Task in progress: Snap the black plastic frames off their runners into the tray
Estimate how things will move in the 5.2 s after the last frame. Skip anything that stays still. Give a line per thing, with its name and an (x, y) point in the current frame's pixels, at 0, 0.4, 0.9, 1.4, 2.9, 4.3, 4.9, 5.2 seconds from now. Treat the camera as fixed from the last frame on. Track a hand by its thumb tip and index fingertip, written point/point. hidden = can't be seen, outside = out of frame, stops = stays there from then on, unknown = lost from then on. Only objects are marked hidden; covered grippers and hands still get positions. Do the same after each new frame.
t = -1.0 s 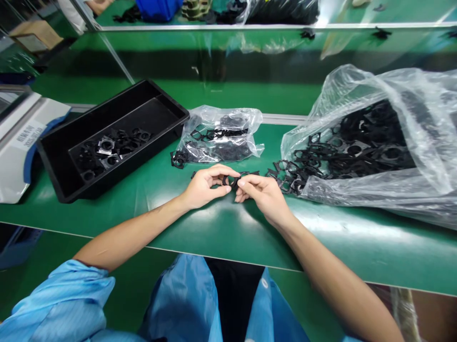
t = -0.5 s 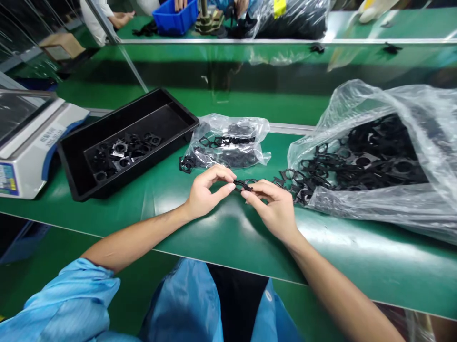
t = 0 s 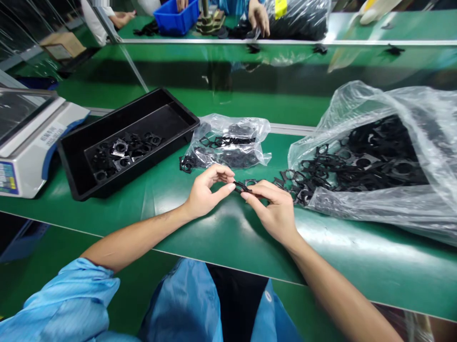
left hand: (236, 184)/(232, 180) (237, 187)/(234, 186) (234, 185)/(237, 184) (237, 187)/(238, 185) (241, 186)/(239, 185) (241, 194)/(240, 191) (244, 189)/(240, 188) (242, 194)/(248, 185)
right hand: (242, 191)/(240, 195) (242, 190)/(249, 205) (249, 182)/(248, 184) (247, 191)/(244, 192) (246, 186)/(246, 197) (247, 188)/(251, 208) (248, 186)/(251, 204) (244, 190)/(253, 207)

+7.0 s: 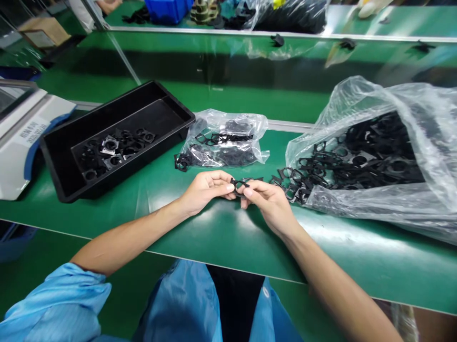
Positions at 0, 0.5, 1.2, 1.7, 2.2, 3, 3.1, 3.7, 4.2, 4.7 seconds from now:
black plastic frame assembly: (239, 186) (238, 189) (239, 194) (241, 193) (237, 190) (237, 195) (238, 190) (238, 185) (63, 145) hidden
left hand: (238, 187)/(233, 185) (238, 190)/(235, 184) (240, 200)/(238, 194) (240, 193)/(236, 188) (238, 189)/(232, 186) (241, 194)/(233, 191) (240, 192)/(235, 189) (236, 183)/(238, 182) (78, 136)/(88, 130) (200, 180)/(208, 175)
right hand: (244, 188)/(242, 195) (242, 188)/(244, 201) (240, 189)/(242, 198) (243, 191)/(244, 189) (241, 190)/(241, 188) (241, 200)/(234, 192) (246, 194)/(238, 193) (242, 183)/(241, 183) (241, 192)/(236, 196) (273, 178)/(268, 175)

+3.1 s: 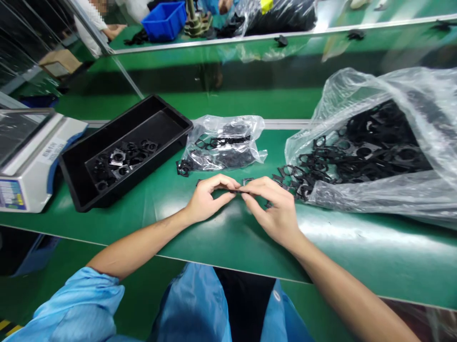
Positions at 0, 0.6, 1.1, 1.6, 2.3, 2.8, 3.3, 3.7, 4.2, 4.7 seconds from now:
black plastic frame assembly: (238, 191) (239, 186) (81, 160) hidden hidden hidden hidden hidden hidden hidden
small square black plastic frame: (201, 183) (201, 183) (201, 183) (205, 183) (231, 177) (232, 174) (230, 172) (228, 174) (241, 190) (239, 192)
black plastic frame with round opening: hidden hidden hidden (262, 184) (260, 186) (257, 185) (246, 192) (249, 182) (247, 189) (244, 193)
left hand: (240, 193)/(236, 191) (236, 185)/(239, 184) (93, 151)/(101, 146) (203, 184)/(210, 179) (239, 180)/(224, 175) (236, 169)/(230, 177) (235, 168)/(233, 173) (234, 179)/(233, 171) (240, 193)/(242, 184) (242, 195)/(243, 185)
right hand: (246, 194)/(238, 194) (242, 184)/(241, 185) (241, 193)/(237, 198) (274, 178)/(270, 175) (259, 178)/(261, 181) (260, 176)/(263, 184) (243, 188)/(244, 193) (252, 179)/(258, 180) (243, 188)/(250, 188) (244, 191)/(248, 194)

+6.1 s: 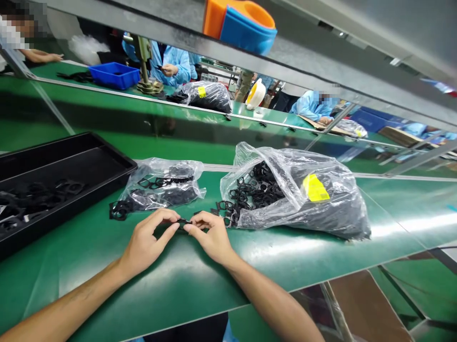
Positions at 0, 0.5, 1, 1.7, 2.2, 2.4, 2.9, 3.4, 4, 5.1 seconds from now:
right hand: (182, 224)/(190, 229) (182, 224)/(188, 231) (183, 222)/(187, 226) (181, 223)/(183, 228) (185, 221)/(194, 226) (188, 219)/(195, 227) (186, 225)/(186, 225) (183, 227)/(184, 227) (186, 219)/(182, 220) (179, 216)/(188, 219)

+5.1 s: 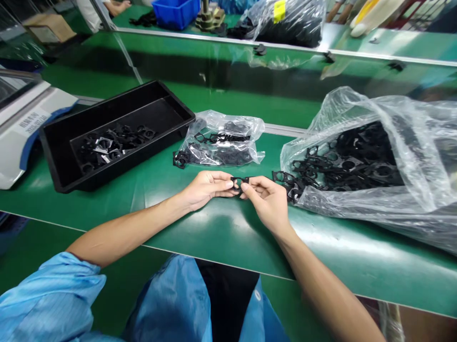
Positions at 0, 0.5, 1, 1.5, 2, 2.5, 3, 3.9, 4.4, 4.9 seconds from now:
left hand: (235, 182)/(234, 181) (237, 187)/(232, 182) (238, 189)/(240, 178) (236, 181)/(227, 176) (236, 182)/(233, 177) (236, 188)/(236, 182) (237, 192)/(237, 185) (238, 184)/(235, 181) stops
right hand: (239, 183)/(246, 188) (240, 183)/(246, 187) (240, 182)/(241, 178) (240, 182)/(239, 187) (241, 181)/(238, 188) (244, 183)/(241, 192) (241, 181)/(239, 189) (239, 182)/(239, 191) (240, 180)/(238, 186) (241, 182)/(241, 182)

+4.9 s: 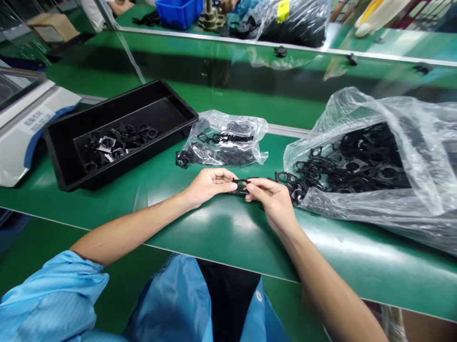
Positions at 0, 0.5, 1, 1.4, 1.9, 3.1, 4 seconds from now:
small square black plastic frame: (241, 186) (241, 185) (241, 180) (240, 177) (239, 181) (241, 186) (240, 188)
left hand: (241, 186)/(236, 181) (242, 185)/(236, 180) (241, 180)/(231, 177) (240, 181)/(233, 173) (238, 181)/(234, 170) (242, 187)/(237, 183) (241, 188)/(235, 185)

